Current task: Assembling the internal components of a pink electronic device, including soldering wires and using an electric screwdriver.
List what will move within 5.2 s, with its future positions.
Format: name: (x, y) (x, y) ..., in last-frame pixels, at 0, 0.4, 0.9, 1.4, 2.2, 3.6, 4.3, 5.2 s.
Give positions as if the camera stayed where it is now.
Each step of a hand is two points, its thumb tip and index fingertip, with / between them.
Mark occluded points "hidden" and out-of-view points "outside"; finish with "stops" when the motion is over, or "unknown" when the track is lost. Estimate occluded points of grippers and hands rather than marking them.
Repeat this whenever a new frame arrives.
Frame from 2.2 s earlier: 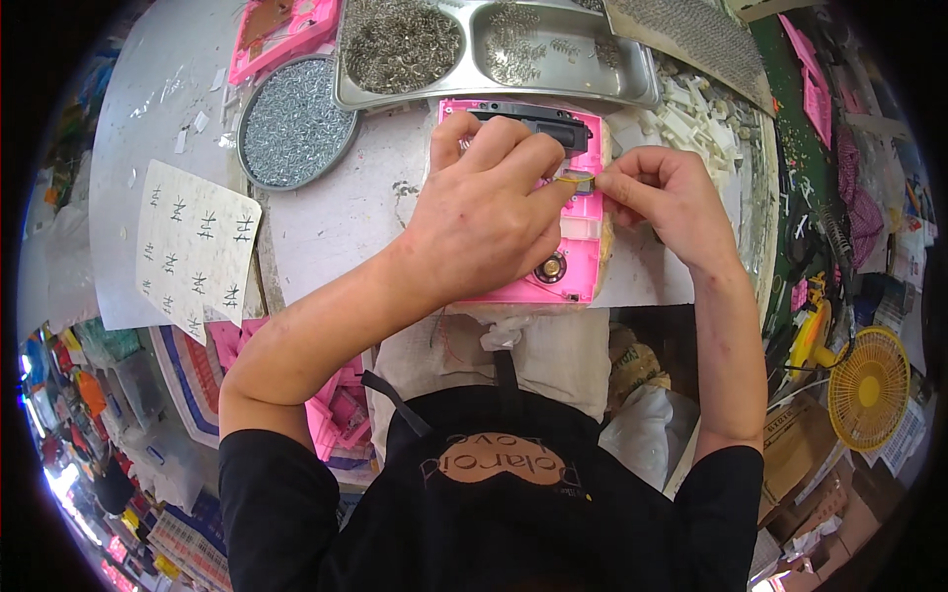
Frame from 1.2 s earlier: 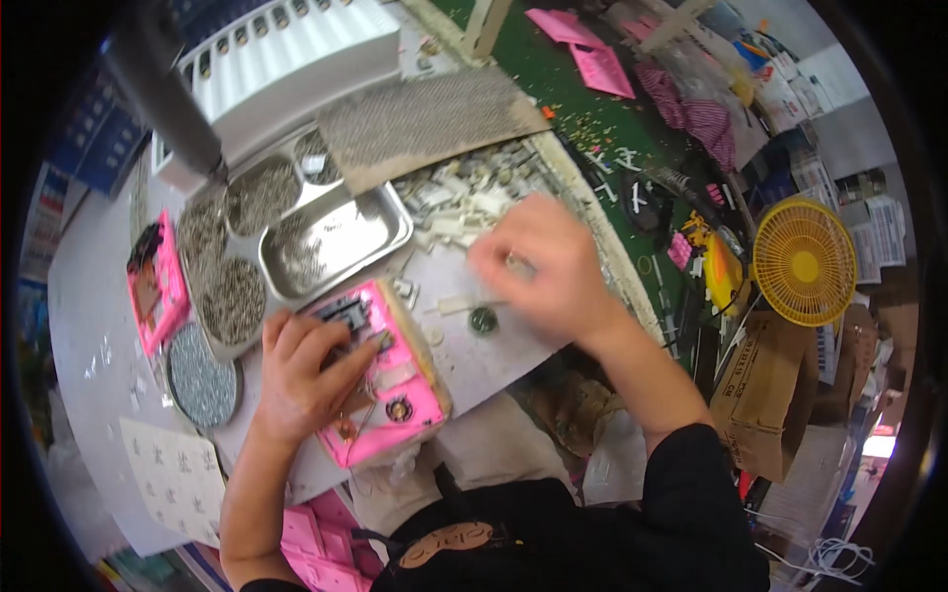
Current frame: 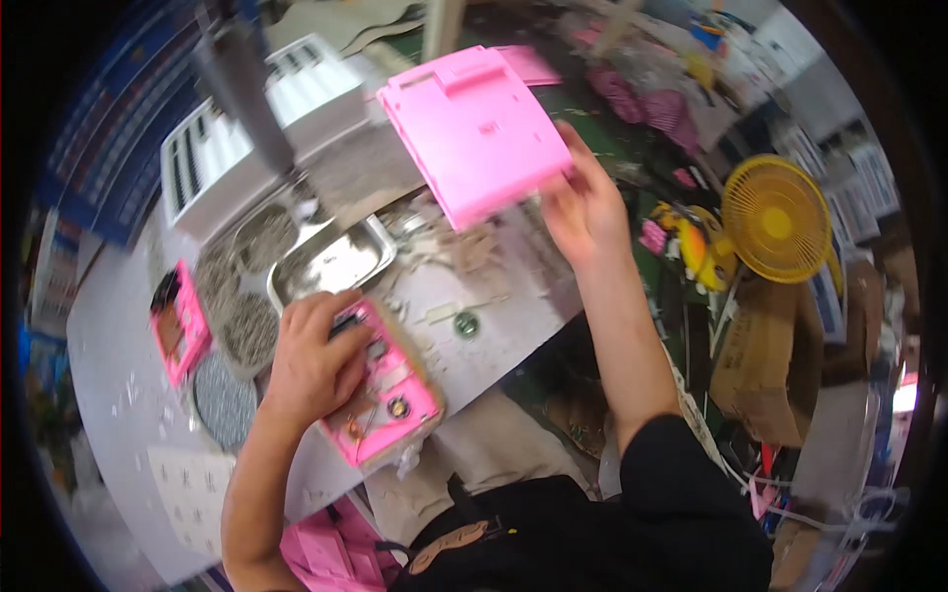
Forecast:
pink plastic back cover: (474, 133) (274, 327) (356, 380) (349, 386) (337, 405) (348, 387) stops
left hand: (354, 354)/(365, 329) (275, 366)/(228, 322) (353, 416)/(299, 370) (350, 429)/(308, 399) (225, 411)/(218, 410) (301, 365)/(289, 380) (251, 373)/(234, 379) (214, 399)/(209, 409)
right hand: (571, 152)/(563, 127) (360, 309)/(344, 250) (438, 390)/(417, 345) (419, 389)/(384, 358) (322, 378)/(322, 374) (366, 296)/(363, 289) (402, 353)/(377, 345) (210, 373)/(214, 364)

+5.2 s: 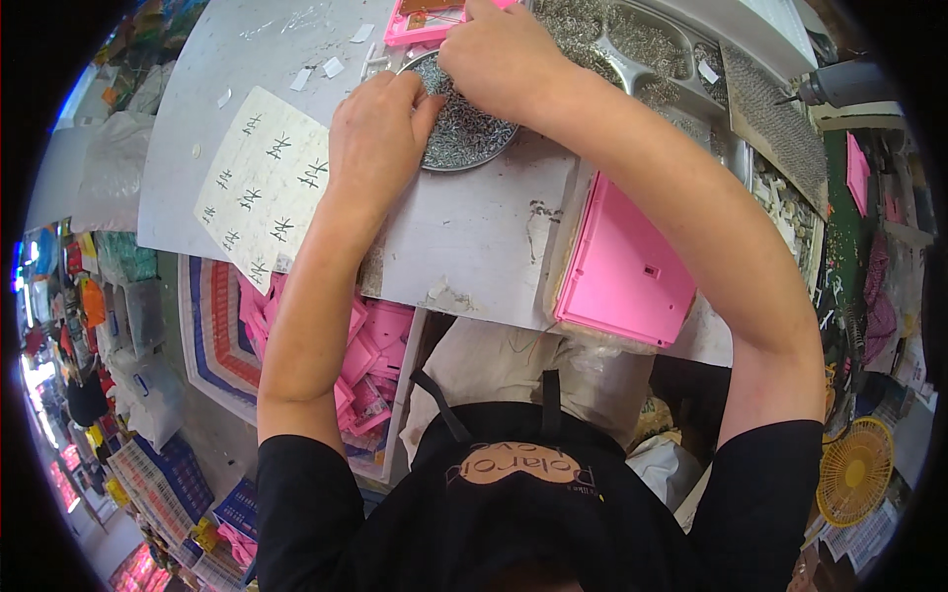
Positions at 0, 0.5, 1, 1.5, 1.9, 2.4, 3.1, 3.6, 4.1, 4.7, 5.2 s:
grey electric screwdriver: (852, 83) hidden hidden hidden hidden (786, 95) (838, 391) (831, 407) (777, 457) (803, 398) (834, 304)
left hand: (434, 98)/(413, 102) (446, 165)/(426, 163) (556, 280)/(542, 276) (600, 345)/(607, 333) (641, 384)/(632, 394) (633, 297)/(651, 291) (635, 314)/(649, 308) (638, 324)/(652, 319) (635, 302)/(638, 291) (638, 301)/(644, 285) (638, 314)/(639, 297)
right hand: (457, 72)/(466, 69) (668, 273)/(678, 268) (687, 329)/(684, 299) (662, 361)/(674, 325) (623, 404)/(642, 361) unknown

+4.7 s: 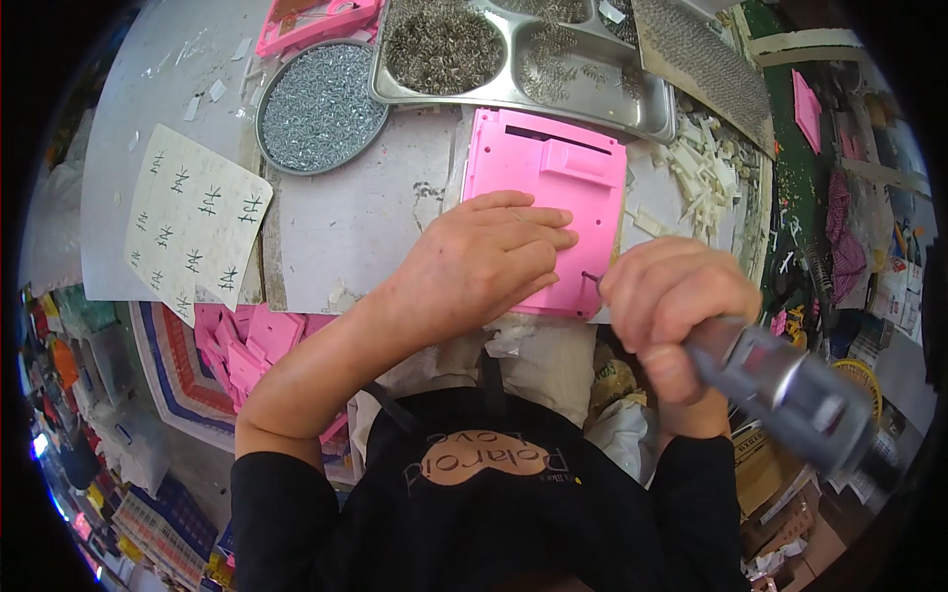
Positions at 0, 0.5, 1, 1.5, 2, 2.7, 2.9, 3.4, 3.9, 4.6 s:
grey electric screwdriver: (755, 370) (783, 246) (775, 123) (783, 325) (760, 319) (667, 34) (646, 23) (647, 59) (694, 235) (610, 278)
left hand: (548, 275)/(551, 257) (549, 290)/(545, 272) (553, 282)/(552, 266) (531, 286)/(521, 277) (531, 277)/(515, 270) (525, 264)/(499, 270) (526, 264)/(502, 272) (522, 259)/(498, 269) (476, 250)/(479, 240) (346, 124)/(331, 120)
right hand: (636, 353)/(668, 337) (710, 262)/(728, 245) (684, 91)/(689, 95) (784, 455)/(759, 348) (754, 450)/(741, 333) (578, 17)/(566, 9) (529, 9)/(542, 10) (501, 47)/(529, 77) (747, 384)/(653, 216) (482, 336)/(511, 234)

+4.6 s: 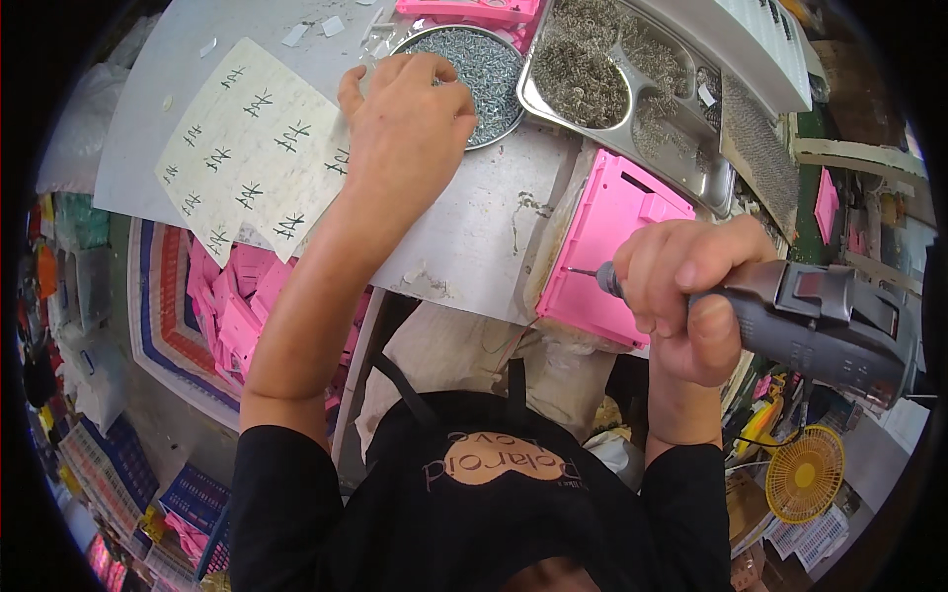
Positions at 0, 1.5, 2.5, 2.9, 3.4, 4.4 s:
pink plastic back cover: (615, 249) (615, 249) (618, 249) (600, 245) (605, 246) (406, 255)
grey electric screwdriver: (770, 311) (773, 392) (811, 368) (802, 320) (806, 319) (843, 384)
left hand: (470, 111)/(456, 102) (557, 327)/(556, 312) (565, 324)/(609, 280) (605, 302)/(629, 282) (609, 301)/(635, 279) (298, 240)/(249, 173)
right hand: (701, 330)/(697, 269) (753, 482)/(742, 394) (797, 374)/(788, 328) (799, 294)/(792, 264) (795, 282)/(784, 260) (860, 416)/(860, 387)

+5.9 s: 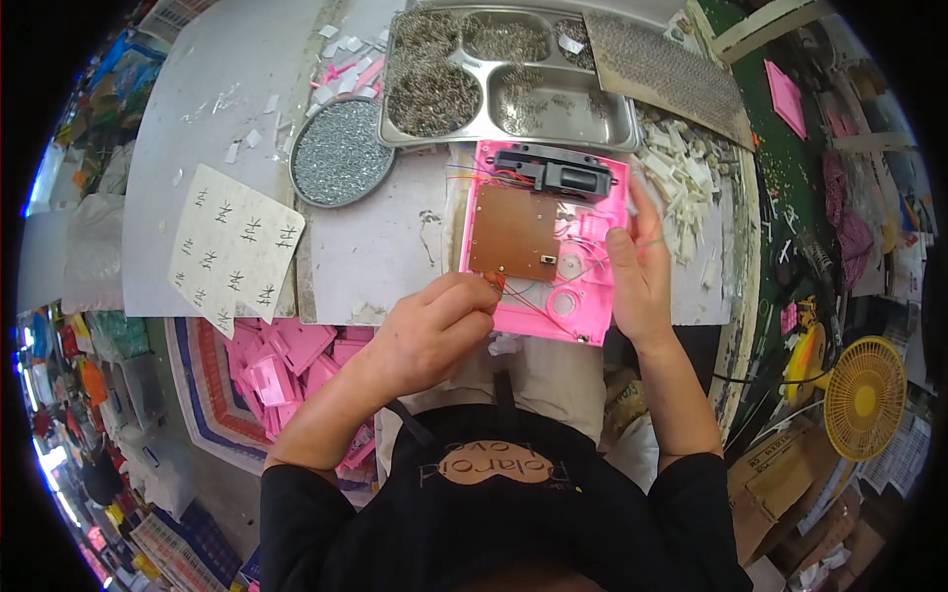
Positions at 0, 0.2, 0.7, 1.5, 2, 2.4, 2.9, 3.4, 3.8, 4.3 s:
pink device housing with circuit board and loose wires: (542, 241) (523, 239) (521, 231) stops
left hand: (474, 332)/(483, 323) (473, 323)/(475, 314) (480, 317)/(477, 306) (482, 321)/(482, 306) (528, 342)/(540, 312) (443, 300)/(438, 300) (466, 323)/(466, 303) (468, 332)/(470, 317) (467, 343)/(469, 329) (471, 330)/(468, 317)
right hand: (607, 226)/(603, 181) (572, 243)/(583, 208) (562, 247)/(539, 206) (559, 245)/(544, 211) (542, 388)/(524, 361) (496, 324)/(492, 277) (480, 333)/(482, 304) outside outside (836, 79)/(833, 68)

